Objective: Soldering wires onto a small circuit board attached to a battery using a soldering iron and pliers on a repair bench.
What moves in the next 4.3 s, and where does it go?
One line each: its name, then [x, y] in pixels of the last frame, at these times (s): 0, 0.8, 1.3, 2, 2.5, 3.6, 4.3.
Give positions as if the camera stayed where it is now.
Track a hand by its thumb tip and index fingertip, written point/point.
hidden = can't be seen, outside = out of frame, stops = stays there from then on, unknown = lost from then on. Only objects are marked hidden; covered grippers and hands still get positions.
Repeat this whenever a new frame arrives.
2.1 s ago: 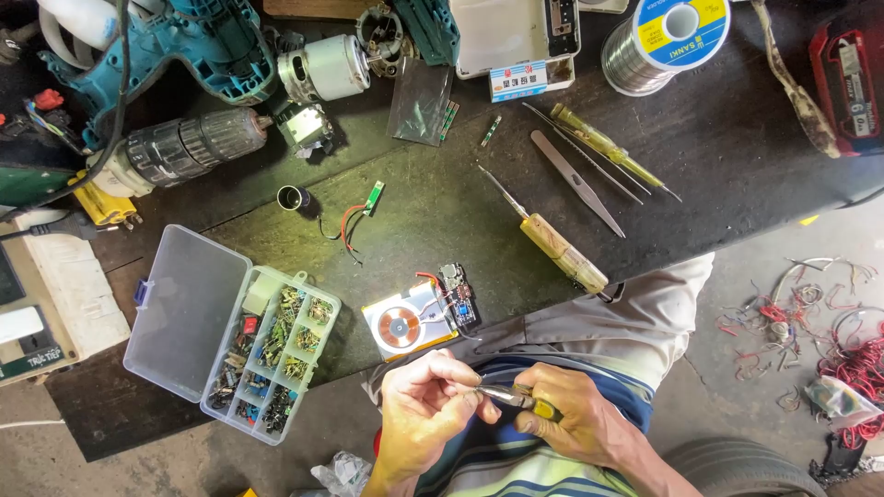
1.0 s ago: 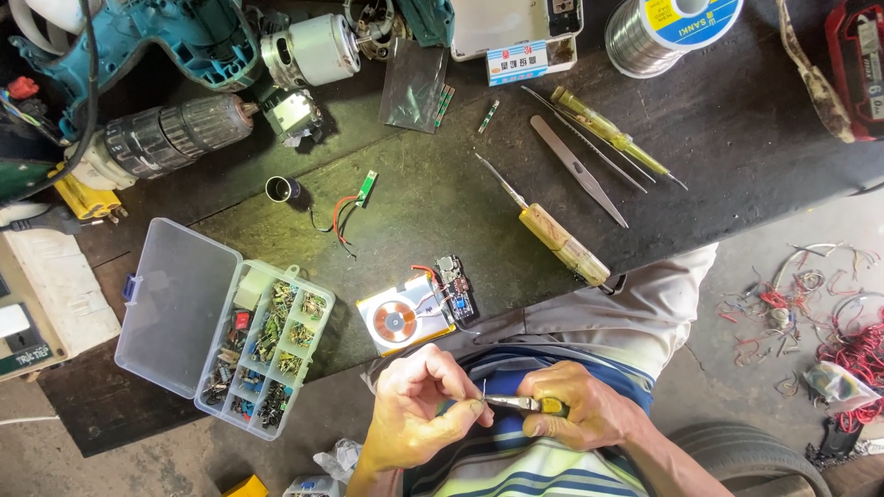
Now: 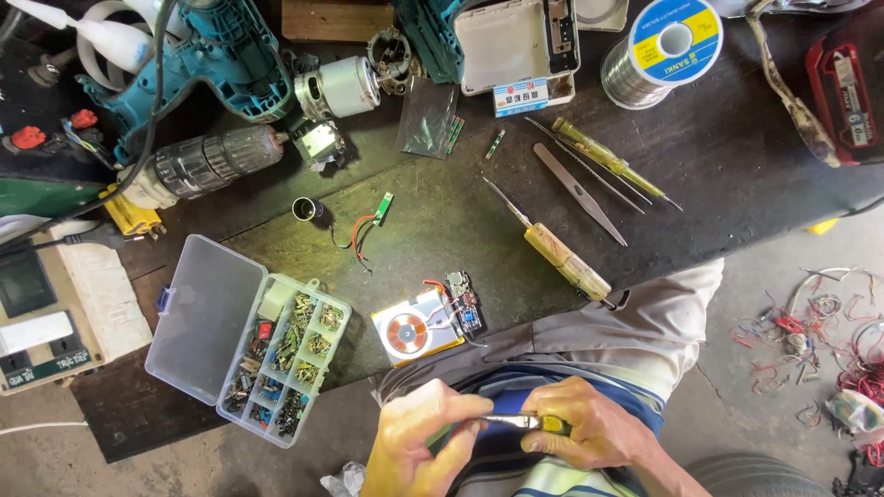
green and yellow long-nose pliers: [543, 422] [555, 449] [551, 441] [535, 400] [536, 407] [534, 415] [528, 415]
short thin metal wire: [483, 418] [484, 471] [489, 465] [470, 372] [470, 386] [468, 396] [465, 394]
left hand: [477, 422]/[493, 411] [479, 464]/[485, 466] [491, 457]/[491, 457] [446, 374]/[452, 369] [445, 374]/[453, 377] [460, 384]/[464, 393] [449, 386]/[462, 393]
right hand: [522, 442]/[529, 432] [555, 483]/[552, 466] [557, 473]/[564, 458] [525, 422]/[514, 419] [525, 428]/[513, 427] [526, 440]/[517, 446] [523, 438]/[529, 439]

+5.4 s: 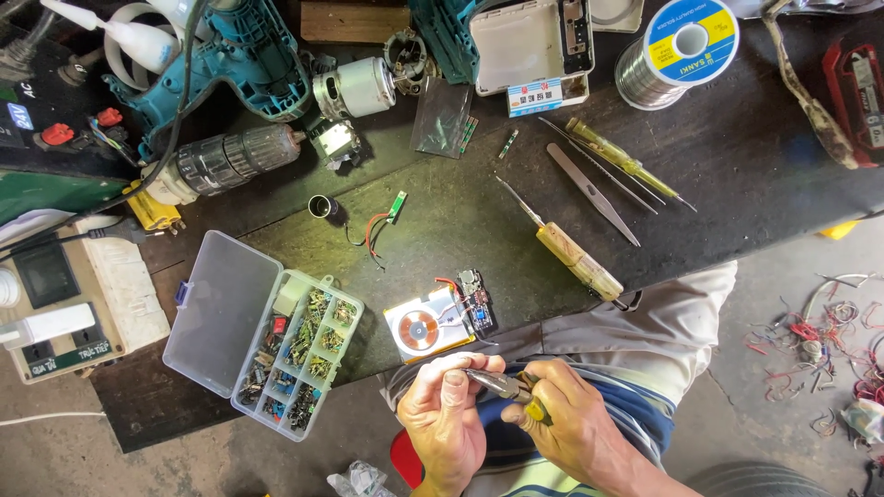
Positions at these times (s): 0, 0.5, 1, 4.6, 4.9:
green and yellow long-nose pliers: [528, 398] [525, 396] [534, 404] [771, 187] [771, 187]
short thin metal wire: [466, 371] [464, 368] [478, 362] [526, 371] [510, 363]
left hand: [456, 375]/[469, 362] [454, 372]/[470, 361] [473, 380]/[481, 358] [523, 370]/[529, 376] [511, 372]/[512, 374]
right hand: [507, 412]/[540, 402] [504, 402]/[536, 395] [513, 417]/[529, 417] unknown

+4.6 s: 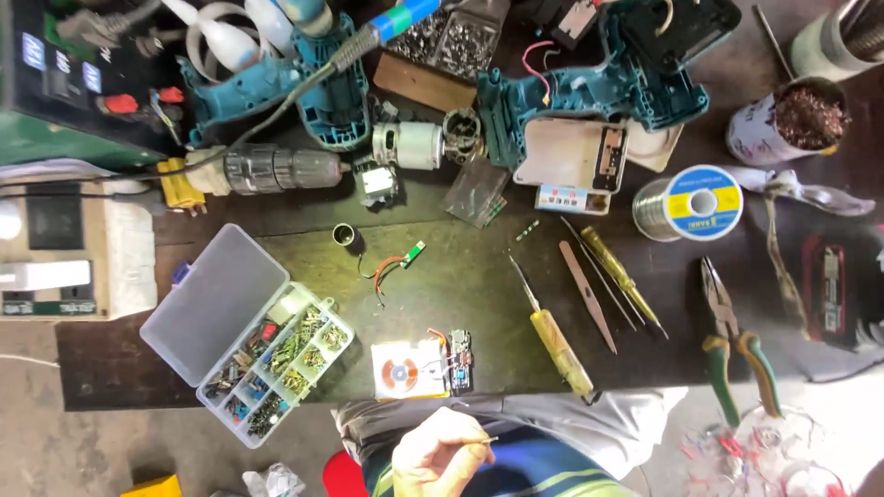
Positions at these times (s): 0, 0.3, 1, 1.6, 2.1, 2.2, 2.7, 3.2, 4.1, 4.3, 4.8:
yellow-handled wire cutters: hidden [735, 470] [493, 485] [501, 489] [507, 485] [508, 485] [507, 484] [519, 491] [747, 302] [747, 287] [747, 287]
short thin metal wire: [489, 440] [475, 427] [464, 451] [475, 459] [483, 456] [486, 456] [487, 455] [475, 453] hidden hidden [467, 435]
left hand: [486, 439]/[490, 446] [474, 436]/[474, 439] [454, 461]/[459, 455] [460, 477]/[462, 464] [470, 474]/[472, 462] [472, 473]/[472, 466] [472, 471]/[474, 463] [467, 454]/[472, 453] [436, 445]/[432, 449] [436, 443]/[433, 440] [456, 440]/[458, 433]

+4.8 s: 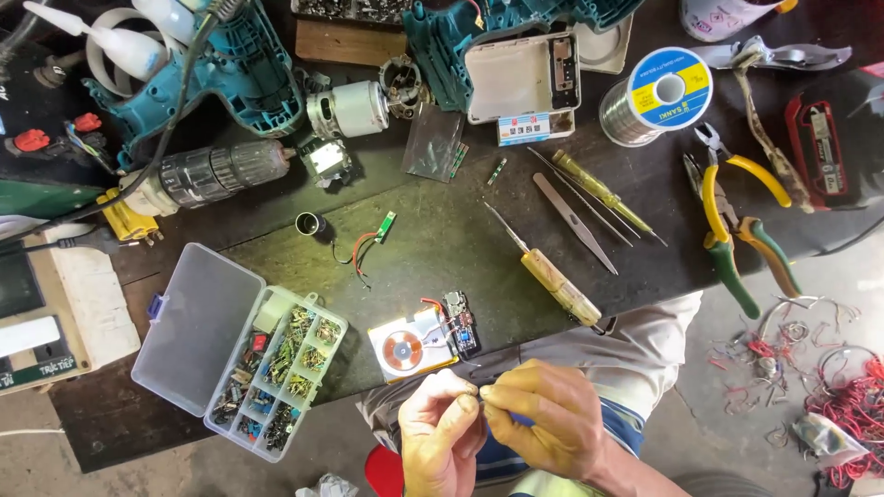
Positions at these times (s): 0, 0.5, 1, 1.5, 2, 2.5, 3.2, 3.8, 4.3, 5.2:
flat steel tweezers: [575, 222] [575, 222] [575, 222] [575, 222] [575, 222] [575, 222] [685, 224] [452, 405] [412, 374] [422, 378]
short thin metal wire: [479, 393] [474, 387] [501, 376] [530, 364] [522, 374] [649, 300] [677, 296] [542, 352] [488, 355] [487, 351]
left hand: [470, 402]/[472, 395] [459, 395]/[465, 388] [473, 395]/[472, 382] [390, 358]/[418, 311] [483, 406]/[486, 396] [593, 260]/[548, 270] [660, 211]/[648, 226] [469, 403]/[464, 372] [423, 383]/[412, 364] [427, 383]/[430, 363]
right hand: [485, 407]/[492, 396] [482, 410]/[488, 394] [526, 378]/[524, 385] [558, 360]/[552, 369] [537, 379]/[542, 382] [651, 306]/[663, 314] [680, 304]/[692, 308] [555, 353]/[562, 369] [512, 354]/[515, 372] [510, 353]/[516, 371]

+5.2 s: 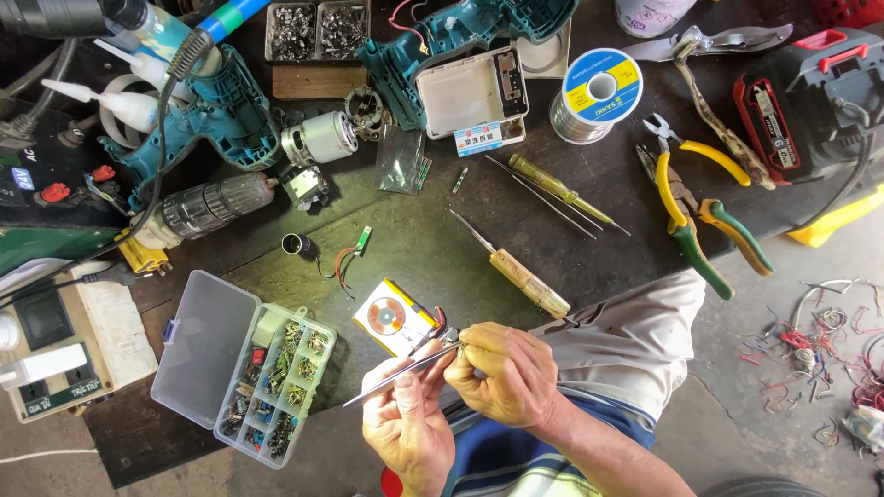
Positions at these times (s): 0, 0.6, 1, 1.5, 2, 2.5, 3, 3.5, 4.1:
flat steel tweezers: [401, 374] [373, 374] [399, 403] [393, 403] [399, 394] [400, 392] [371, 384] [379, 363] [379, 369]
short thin metal wire: [457, 344] [439, 344] [468, 382] [454, 391] [457, 391] [457, 393] [441, 365] [440, 343] [438, 346]
left hand: [405, 378]/[409, 361] [386, 371]/[383, 357] [412, 398]/[411, 389] [403, 400]/[404, 392] [411, 399]/[411, 387] [409, 396]/[413, 384] [384, 383]/[379, 371] [397, 359]/[387, 351] [390, 364]/[385, 362]
right hand: [476, 343]/[480, 359] [571, 376]/[575, 369] [480, 406]/[496, 376] [452, 402]/[462, 385] [457, 408]/[464, 390] [459, 412]/[460, 392] [500, 411]/[510, 368] [582, 269]/[539, 283] [585, 272]/[524, 288]

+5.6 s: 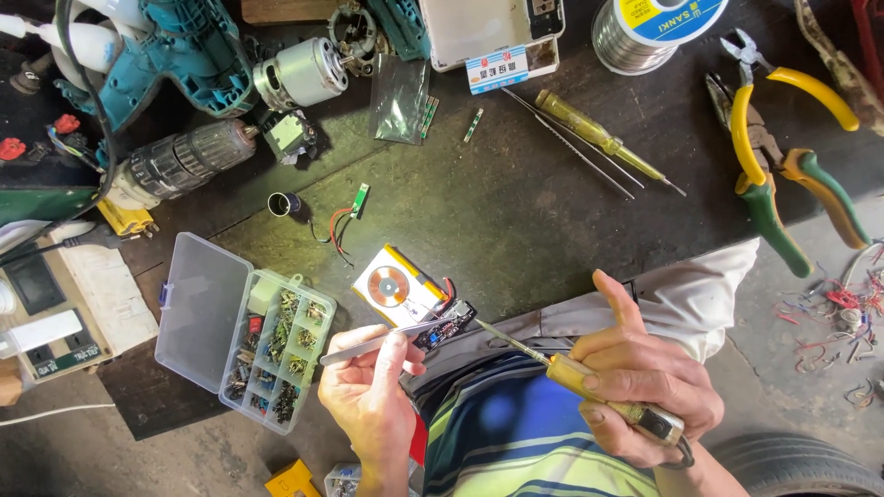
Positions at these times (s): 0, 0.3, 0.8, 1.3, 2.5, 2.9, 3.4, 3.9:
flat steel tweezers: [380, 341] [379, 341] [378, 341] [380, 343] [378, 347] [376, 354] [369, 355] [500, 409]
yellow-handled soldering iron: [590, 382] [588, 383] [591, 380] [595, 378] [567, 314] [518, 265] stops
short thin metal wire: [447, 320] [447, 321] [448, 320] [447, 319] [444, 321] [443, 328] [438, 330] [531, 385]
left hand: [398, 338]/[386, 333] [398, 338]/[385, 333] [398, 338]/[385, 333] [396, 341]/[387, 336] [390, 345]/[383, 340] [381, 353]/[377, 345] [378, 356]/[372, 347] [478, 423]/[475, 437]
right hand: [592, 406]/[591, 388] [590, 405]/[588, 386] [594, 402]/[589, 384] [601, 399]/[596, 380] [545, 336]/[550, 325] [541, 260]/[485, 256] [599, 283]/[535, 262] [537, 393]/[518, 371]

